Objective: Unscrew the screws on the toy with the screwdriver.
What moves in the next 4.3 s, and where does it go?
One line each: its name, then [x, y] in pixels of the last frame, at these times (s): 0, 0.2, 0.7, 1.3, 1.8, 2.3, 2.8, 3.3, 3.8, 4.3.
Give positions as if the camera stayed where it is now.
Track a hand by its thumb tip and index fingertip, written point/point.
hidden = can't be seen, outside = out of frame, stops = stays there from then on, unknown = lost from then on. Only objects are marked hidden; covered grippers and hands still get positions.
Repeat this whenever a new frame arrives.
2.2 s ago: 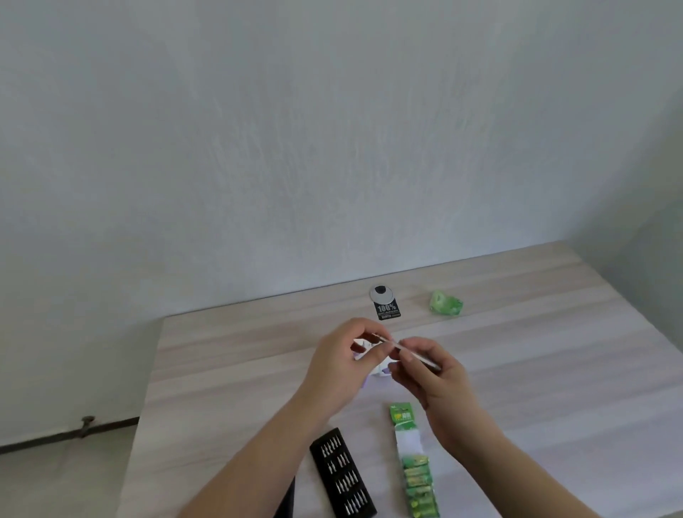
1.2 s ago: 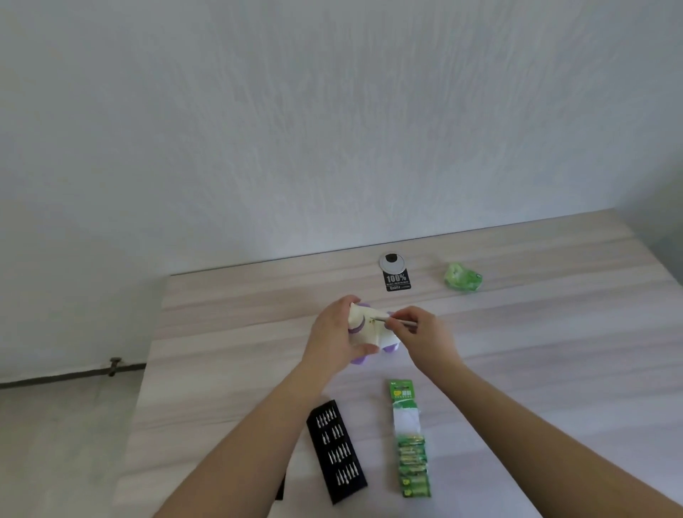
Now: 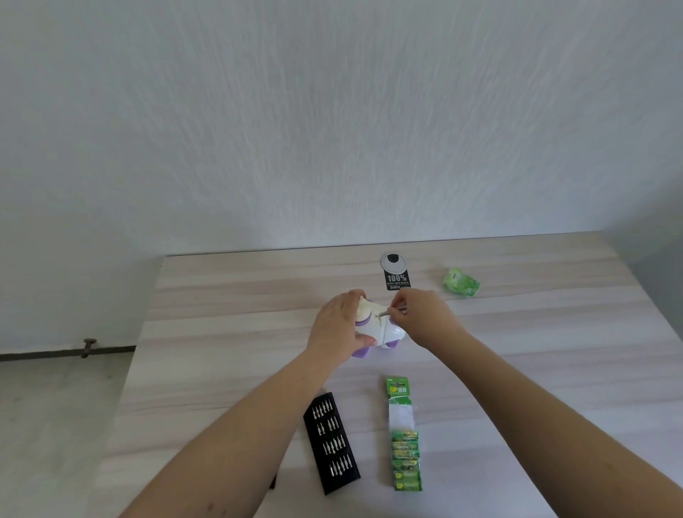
silver screwdriver: [393, 312] [388, 308] [384, 311] [379, 314] [379, 313] stops
right hand: [393, 308]/[394, 308] [389, 303]/[391, 302] [373, 301]/[381, 302] [387, 303]/[377, 288] [385, 302]/[369, 288] [393, 304]/[389, 307] [387, 300]/[402, 313] [389, 295]/[395, 306] [382, 294]/[401, 309] [378, 301]/[388, 301]

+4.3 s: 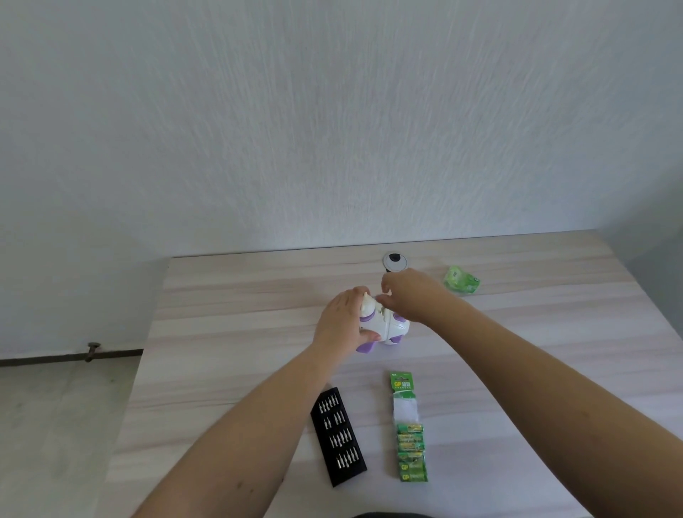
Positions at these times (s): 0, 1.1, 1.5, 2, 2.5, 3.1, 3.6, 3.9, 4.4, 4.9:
silver screwdriver: [385, 302] [390, 303] [392, 303] [410, 311] [420, 363] [380, 416] [361, 420] [359, 429] [391, 432] [416, 442]
black screwdriver bit tray: [338, 437] [338, 437] [338, 437] [338, 437] [338, 437] [321, 438] [306, 436] stops
left hand: [378, 338]/[366, 298] [378, 337]/[366, 297] [378, 337]/[366, 298] [373, 337]/[368, 294] [340, 388]/[342, 372] [338, 458]/[340, 455] [335, 391]/[343, 392] [342, 393]/[346, 395] [349, 425]/[350, 416] [373, 436]/[368, 415]
right hand: [382, 295]/[392, 296] [398, 295]/[385, 294] [398, 300]/[386, 298] [405, 307]/[409, 312] [424, 364]/[418, 362] [380, 406]/[368, 413] [361, 415]/[354, 422] [357, 423]/[352, 429] [390, 426]/[383, 432] [417, 437]/[408, 443]

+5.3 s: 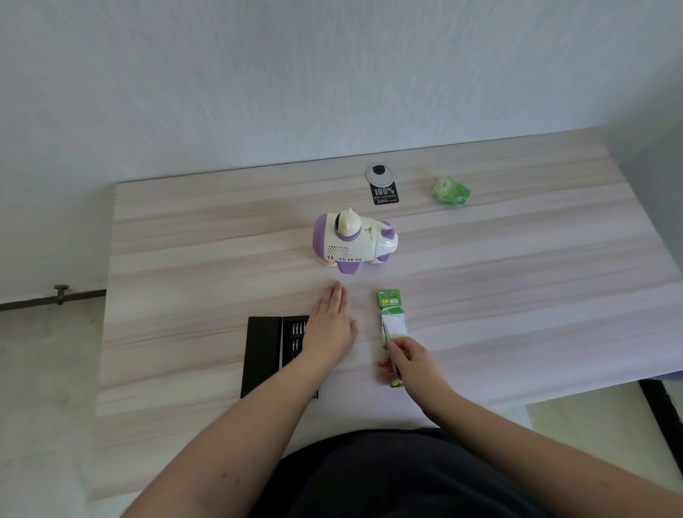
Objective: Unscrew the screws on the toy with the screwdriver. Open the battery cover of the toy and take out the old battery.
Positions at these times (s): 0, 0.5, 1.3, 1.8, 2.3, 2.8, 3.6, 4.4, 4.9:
silver screwdriver: [390, 350] [370, 352] [343, 339] [344, 344] [334, 349] [332, 349] [332, 344] [338, 345] [337, 346]
left hand: [352, 317]/[341, 285] [346, 349]/[337, 313] [313, 363]/[298, 330] [315, 356]/[299, 330] [312, 359]/[303, 330] [311, 346]/[308, 327] [325, 325]/[332, 326] [318, 332]/[315, 330] [319, 334]/[315, 333]
right hand: [390, 345]/[384, 351] [370, 344]/[367, 348] [336, 339]/[353, 339] [341, 345]/[352, 349] [333, 348]/[341, 352] [334, 347]/[337, 351] [332, 345]/[334, 351] [339, 345]/[346, 351] [338, 345]/[345, 351]

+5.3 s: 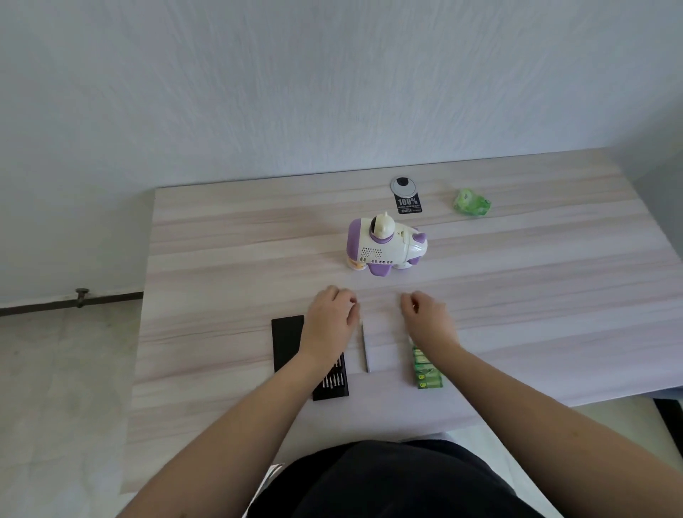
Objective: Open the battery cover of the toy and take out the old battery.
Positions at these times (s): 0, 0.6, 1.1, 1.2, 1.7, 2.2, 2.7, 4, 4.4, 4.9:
white battery cover: [410, 236] [410, 236] [410, 232] [409, 232] [412, 229] [408, 228] hidden [464, 279] [470, 298] hidden
left hand: [353, 306]/[351, 303] [395, 262]/[361, 208] [395, 265]/[367, 222] [395, 266]/[368, 222] [395, 261]/[369, 218] [395, 261]/[368, 218] [396, 260]/[369, 218] [394, 262]/[364, 215] [393, 261]/[367, 215] [395, 266]/[367, 219]
right hand: [407, 296]/[413, 318] [407, 235]/[409, 223] [399, 232]/[404, 226] [396, 232]/[400, 226] [398, 230]/[400, 224] [403, 231]/[400, 234] [407, 244]/[402, 236] [454, 283]/[453, 275] [463, 312]/[463, 291] [463, 281]/[462, 269]

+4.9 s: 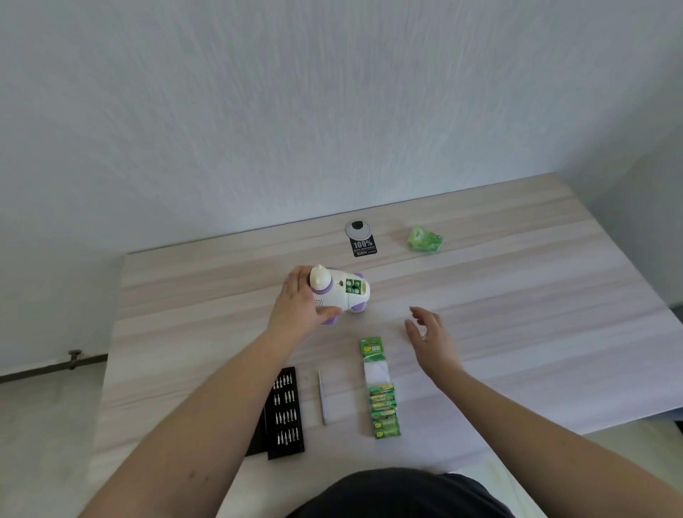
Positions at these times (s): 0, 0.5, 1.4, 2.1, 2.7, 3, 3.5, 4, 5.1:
white and purple toy: [334, 293] [328, 294] [356, 270] [382, 280] [358, 264] [351, 261] [341, 273] [341, 279] [327, 296]
bunch of green batteries: [354, 286] [352, 288] hidden hidden [368, 295] [370, 293] [371, 297] [396, 305] [407, 360]
left hand: [339, 313]/[311, 269] [327, 320]/[315, 274] [368, 287]/[373, 231] [368, 304]/[393, 270] [377, 271]/[375, 227] [362, 268]/[360, 219] [345, 281]/[339, 229] [338, 300]/[323, 252] [324, 333]/[286, 288]
right hand: [408, 321]/[410, 309] [358, 272]/[346, 275] [360, 269]/[338, 274] [381, 281]/[383, 280] [364, 277]/[353, 276] [371, 282]/[359, 283] [379, 281]/[365, 285] [405, 286]/[391, 295] [400, 344]/[409, 358]

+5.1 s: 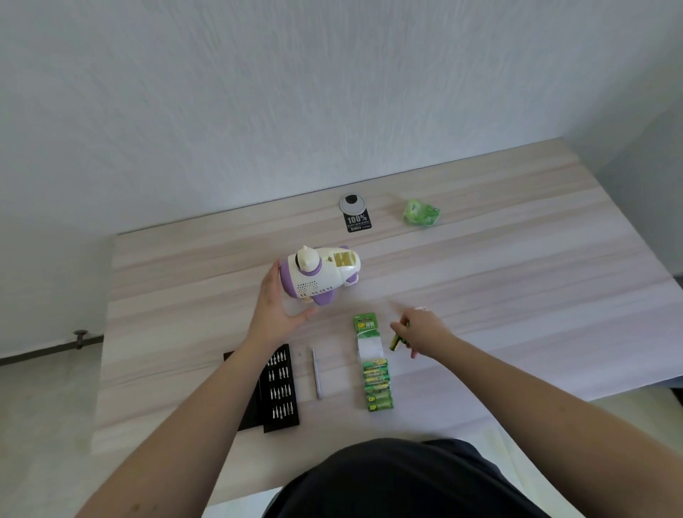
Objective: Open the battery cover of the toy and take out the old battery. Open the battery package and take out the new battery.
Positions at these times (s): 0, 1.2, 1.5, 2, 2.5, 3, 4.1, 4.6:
left hand: [315, 311]/[276, 266] [399, 364]/[391, 328] [395, 361]/[390, 324] [398, 350]/[398, 322] [407, 355]/[396, 326] [405, 358]/[395, 326] [360, 361]/[360, 362] [376, 378]/[356, 364]
right hand: [393, 320]/[403, 334] [406, 354]/[401, 332] [399, 355]/[399, 324] [405, 353]/[403, 319] [428, 349]/[417, 321] [423, 351]/[429, 329] [426, 349]/[426, 332] [402, 366]/[395, 356]

